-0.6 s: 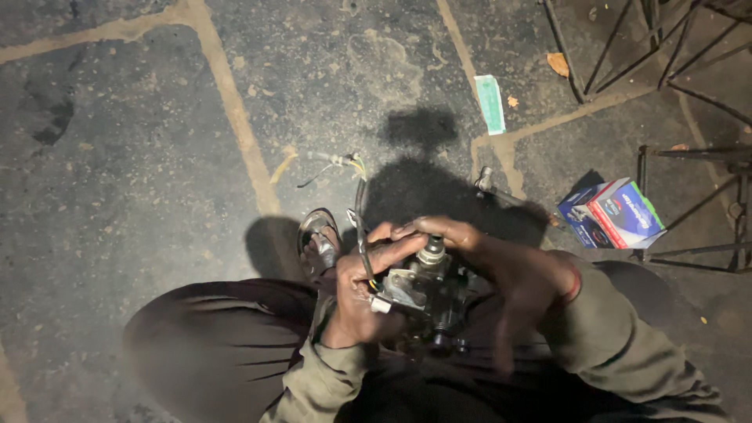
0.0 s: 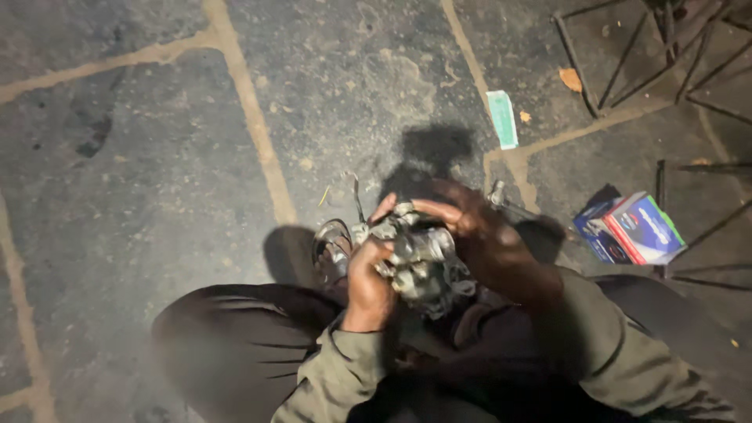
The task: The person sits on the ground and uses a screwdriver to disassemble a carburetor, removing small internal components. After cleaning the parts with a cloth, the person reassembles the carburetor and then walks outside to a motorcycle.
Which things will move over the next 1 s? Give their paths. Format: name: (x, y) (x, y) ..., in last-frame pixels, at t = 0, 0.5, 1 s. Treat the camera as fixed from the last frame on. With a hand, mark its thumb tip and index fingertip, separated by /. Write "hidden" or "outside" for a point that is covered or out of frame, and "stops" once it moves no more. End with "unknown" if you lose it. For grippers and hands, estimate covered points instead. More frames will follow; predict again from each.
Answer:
metal carburetor with attached wires: (419, 261) (411, 240) (417, 227)
left hand: (383, 249)/(395, 199) (374, 220)/(396, 204) (428, 241)/(404, 220)
right hand: (465, 217)/(432, 189) (433, 288)/(443, 184) (542, 234)/(574, 151)

